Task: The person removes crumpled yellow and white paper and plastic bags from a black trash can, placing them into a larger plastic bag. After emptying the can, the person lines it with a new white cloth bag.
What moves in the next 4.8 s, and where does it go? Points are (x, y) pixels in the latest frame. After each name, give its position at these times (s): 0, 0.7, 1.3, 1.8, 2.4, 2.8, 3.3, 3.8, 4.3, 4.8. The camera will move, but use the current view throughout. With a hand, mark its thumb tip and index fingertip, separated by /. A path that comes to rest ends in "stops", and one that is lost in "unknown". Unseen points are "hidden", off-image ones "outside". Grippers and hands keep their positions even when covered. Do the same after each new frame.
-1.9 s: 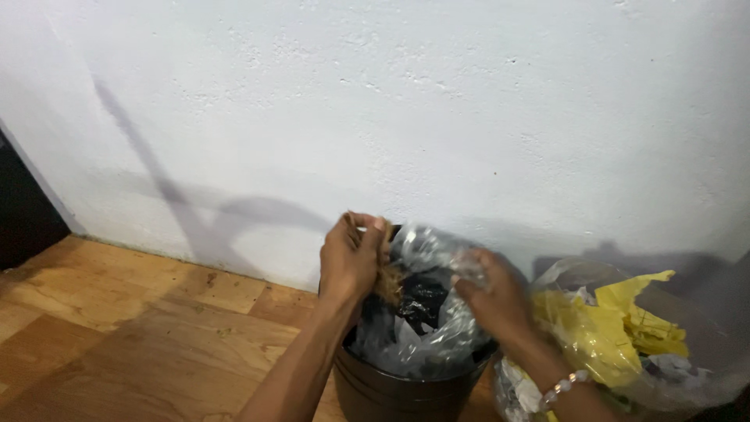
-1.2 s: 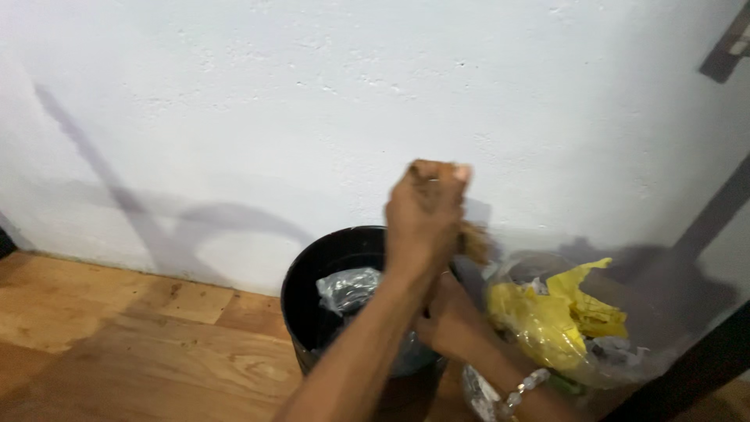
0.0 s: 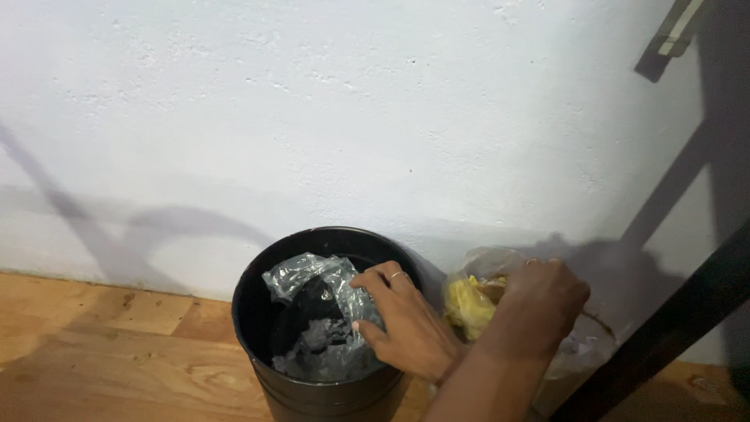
small crumpled clear plastic bag: (332, 299) (329, 305) (323, 306) (330, 312) (328, 321) (343, 290) (341, 278) (343, 281) (345, 298) (352, 305)
dry brown leaf: (504, 284) (508, 293) (512, 305) stops
crumpled white paper: hidden hidden hidden hidden hidden hidden hidden hidden (300, 294) (323, 240)
left hand: (558, 301)/(564, 302) (544, 234)/(552, 254) (316, 345)/(317, 272) (307, 303)/(319, 249) (330, 254)/(333, 247) (324, 249)/(328, 243) (329, 298)/(349, 285) (324, 298)/(337, 289) (303, 269)/(315, 265) (317, 207)/(317, 199)
right hand: (355, 328)/(352, 284) (367, 311)/(364, 281) (336, 320)/(336, 307) (335, 345)/(337, 319) (324, 315)/(332, 260) (361, 252)/(364, 233) (368, 250)/(362, 219) (364, 245)/(375, 213) (360, 289)/(389, 223) (360, 275)/(385, 227)

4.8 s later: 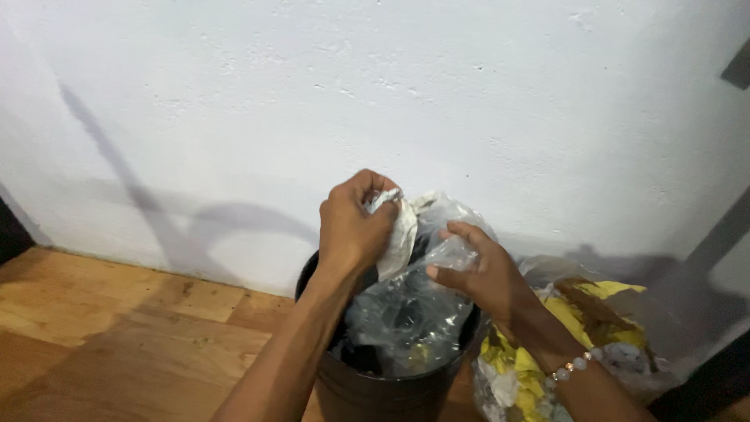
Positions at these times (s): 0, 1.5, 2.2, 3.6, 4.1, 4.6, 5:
small crumpled clear plastic bag: (416, 299) (403, 293) (429, 251) (415, 222) (396, 220) (374, 217) (396, 227)
crumpled white paper: (396, 234) (582, 281) stops
left hand: (393, 204)/(393, 197) (592, 215)/(584, 219) (394, 312)/(385, 288) (371, 243)/(371, 204) (373, 229)/(351, 205) (357, 232)/(341, 197) (392, 234)/(401, 215)
right hand: (428, 270)/(448, 227) (415, 289)/(432, 241) (452, 227)/(464, 189) (429, 244)/(446, 200) (448, 259)/(416, 230) (425, 248)/(446, 194) (407, 254)/(423, 200)

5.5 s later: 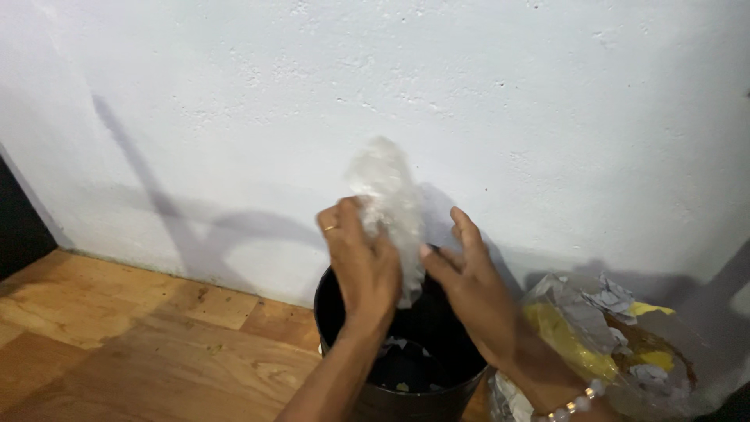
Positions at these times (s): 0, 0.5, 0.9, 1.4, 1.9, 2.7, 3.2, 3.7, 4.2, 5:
small crumpled clear plastic bag: (389, 211) (471, 241) (475, 240) (409, 242) (463, 254) (530, 227) (670, 267) (624, 315) hidden hidden
large clear plastic bag of trash: (609, 354) (609, 354) (609, 354) (609, 354) (609, 354) (585, 365) (630, 376) (607, 376) (608, 376) (595, 377)
left hand: (385, 229)/(376, 206) (442, 274)/(424, 234) (482, 275)/(419, 223) (402, 245)/(409, 232) (442, 272)/(431, 238) (535, 266)/(518, 188) (642, 272)/(672, 245) (595, 295)/(613, 288) (569, 326)/(571, 322) (574, 301)/(582, 287)
right hand: (431, 254)/(461, 222) (470, 247)/(462, 233) (492, 236)/(481, 219) (451, 253)/(414, 219) (469, 254)/(466, 224) (548, 241)/(533, 223) (702, 311)/(681, 288) (638, 340)/(619, 289) (579, 346)/(568, 327) (595, 338)/(585, 312)

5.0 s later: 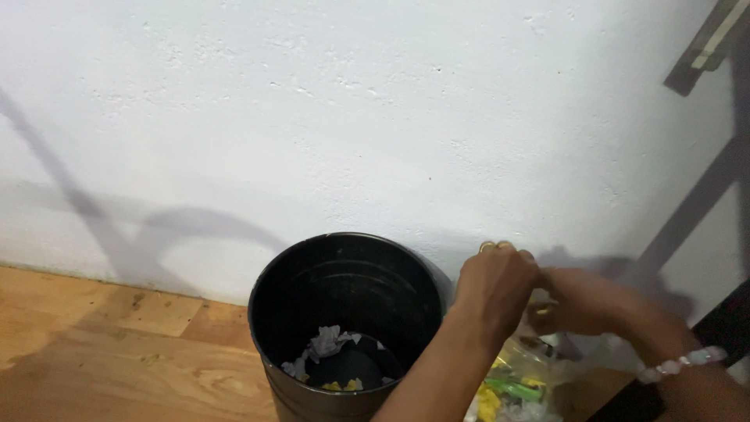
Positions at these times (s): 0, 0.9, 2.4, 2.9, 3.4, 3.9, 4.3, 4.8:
black trash can: (346, 332) (346, 332) (346, 332) (346, 332) (327, 334) (312, 345) (305, 357) (298, 363)
large clear plastic bag of trash: (521, 369) (522, 372) (537, 365) (521, 336) stops
left hand: (506, 292)/(514, 277) (524, 346)/(513, 317) (500, 263)/(487, 261) (359, 307)/(347, 307) (333, 375)/(333, 348) (323, 421)/(328, 413) (285, 342)/(290, 319) (286, 361)/(299, 315)
right hand: (525, 327)/(518, 302) (536, 361)/(520, 320) (542, 328)/(529, 281) (415, 279)/(424, 240) (370, 292)/(388, 235) (347, 299)/(363, 243) (334, 327)/(343, 265) (334, 357)/(336, 299)

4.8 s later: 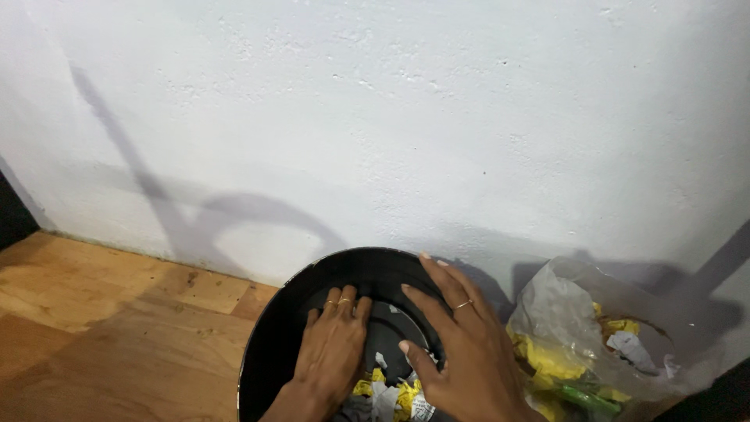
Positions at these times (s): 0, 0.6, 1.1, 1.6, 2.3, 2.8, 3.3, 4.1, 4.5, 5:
black trash can: (366, 349) (358, 349) (353, 349) (355, 344) (360, 347) (384, 328) (398, 330) (404, 326) stops
wad of yellow and white paper: (393, 396) (393, 396) (393, 396) (398, 391) (404, 384) (408, 360) (397, 291) (416, 290) (419, 290) (430, 284)
left hand: (348, 346)/(360, 303) (344, 344)/(349, 326) (344, 372)/(347, 358) outside/(382, 412) outside/(379, 417) (393, 358)/(406, 329) (392, 289)/(380, 267) (423, 286)/(403, 255) (430, 312)/(416, 275) (409, 282)/(397, 260)
right hand: (404, 346)/(406, 289) (404, 351)/(401, 308) (405, 350)/(395, 305) (398, 351)/(394, 299) (403, 346)/(395, 296) (419, 298)/(414, 268) (432, 265)/(432, 254) (422, 272)/(418, 263) (425, 273)/(427, 263) (446, 257)/(446, 252)

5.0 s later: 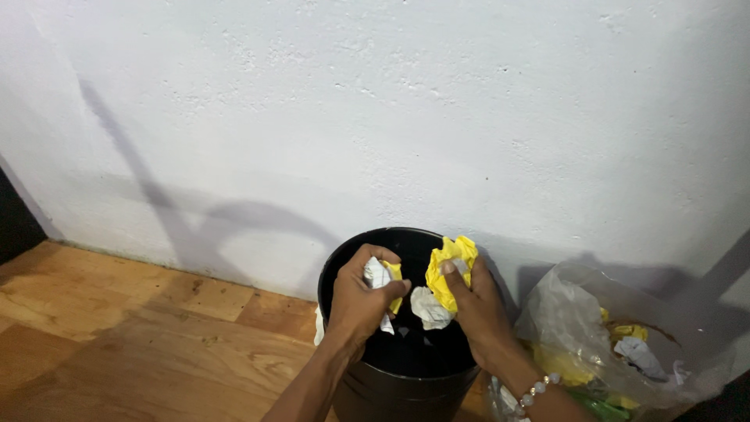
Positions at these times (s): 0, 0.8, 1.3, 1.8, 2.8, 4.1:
wad of yellow and white paper: (431, 284) (491, 231) (618, 228) (690, 259) (629, 321) (634, 330)
large clear plastic bag of trash: (607, 347) (572, 371) (611, 364) (627, 375) (595, 373) (609, 369)
left hand: (411, 286)/(399, 265) (483, 203)/(479, 211) (631, 205)/(617, 197) (695, 234)/(675, 223) (601, 295)/(606, 289) (572, 286)/(576, 283)
right hand: (446, 262)/(446, 258) (496, 216)/(485, 216) (628, 188)/(610, 215) (678, 236)/(662, 246) (624, 333)/(620, 305) (618, 301)/(621, 292)

